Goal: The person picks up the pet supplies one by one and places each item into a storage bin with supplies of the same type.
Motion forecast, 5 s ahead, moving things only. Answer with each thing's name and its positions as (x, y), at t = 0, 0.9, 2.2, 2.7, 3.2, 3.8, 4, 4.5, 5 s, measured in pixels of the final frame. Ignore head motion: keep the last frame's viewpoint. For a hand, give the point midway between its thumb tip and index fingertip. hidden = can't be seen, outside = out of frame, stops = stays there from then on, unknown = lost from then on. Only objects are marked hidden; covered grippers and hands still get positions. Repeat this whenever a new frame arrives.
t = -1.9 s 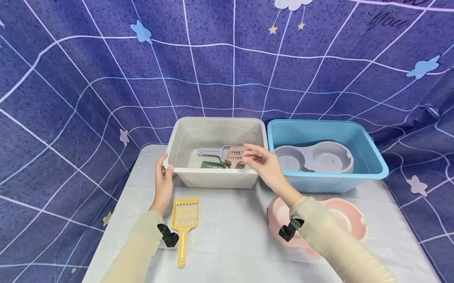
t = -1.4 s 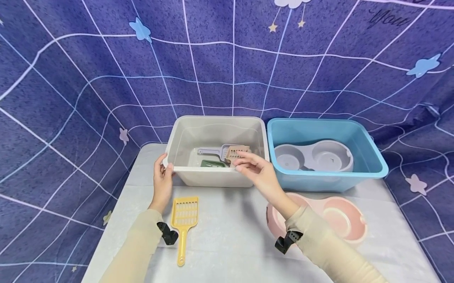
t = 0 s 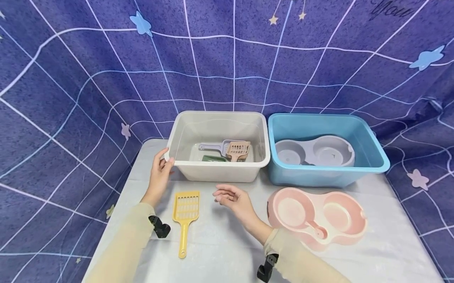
yellow litter scoop: (185, 218) (185, 218) (185, 218) (185, 218) (185, 219) (189, 215) (191, 214) (198, 212) (203, 211)
right hand: (212, 193) (198, 211) (185, 233) (182, 233) (181, 234) (185, 230) (187, 229) (195, 227) (202, 226)

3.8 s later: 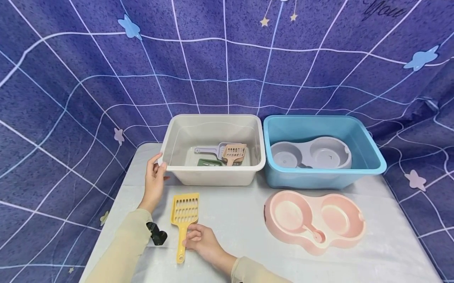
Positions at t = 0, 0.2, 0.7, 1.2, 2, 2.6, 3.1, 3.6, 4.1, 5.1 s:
yellow litter scoop: (184, 221) (186, 219) (192, 218) (198, 217) (201, 214) (200, 211) (196, 207) (193, 201) (194, 187) (186, 167)
right hand: (180, 236) (182, 235) (190, 233) (196, 232) (200, 231) (198, 229) (195, 225) (193, 218) (193, 205) (187, 183)

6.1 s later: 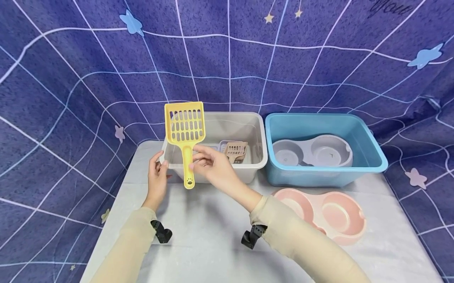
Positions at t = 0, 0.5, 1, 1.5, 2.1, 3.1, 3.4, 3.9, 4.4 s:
yellow litter scoop: (186, 141) (192, 131) (196, 132) (197, 130) (200, 131) (193, 146) (197, 154) stops
right hand: (186, 156) (190, 146) (194, 145) (196, 140) (198, 139) (194, 144) (195, 143) stops

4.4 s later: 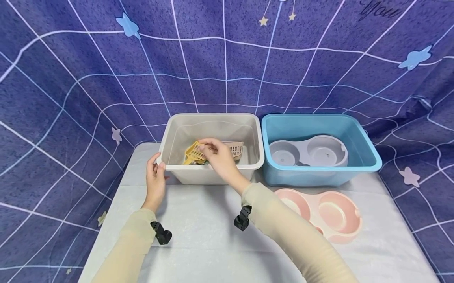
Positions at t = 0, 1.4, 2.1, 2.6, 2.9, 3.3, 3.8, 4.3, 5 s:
right hand: (195, 145) (224, 163) (264, 157) (290, 156) (303, 155) (319, 153) (346, 151) (365, 151) (391, 152)

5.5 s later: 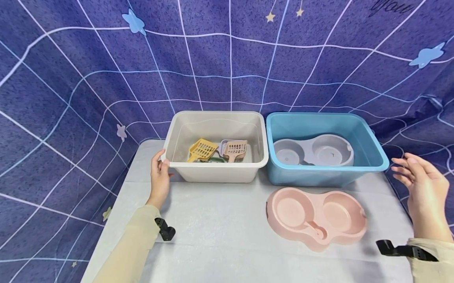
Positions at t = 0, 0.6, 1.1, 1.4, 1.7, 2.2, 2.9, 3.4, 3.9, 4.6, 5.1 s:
left hand: (160, 155) (160, 155) (160, 155) (160, 155) (160, 156) (160, 155) (159, 154) (160, 155) (156, 168) (171, 184) (200, 186)
right hand: (401, 156) (402, 156) (394, 155) (387, 155) (379, 153) (374, 152) stops

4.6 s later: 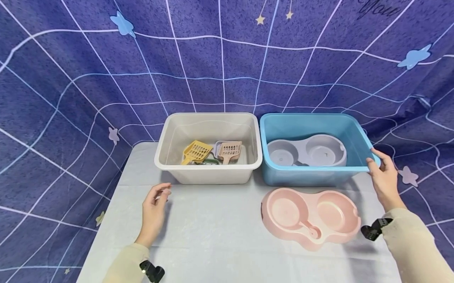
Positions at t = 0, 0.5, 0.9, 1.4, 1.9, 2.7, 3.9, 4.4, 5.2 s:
left hand: (164, 187) (194, 189) (215, 193) (232, 201) (244, 203) (257, 203) (266, 200) stops

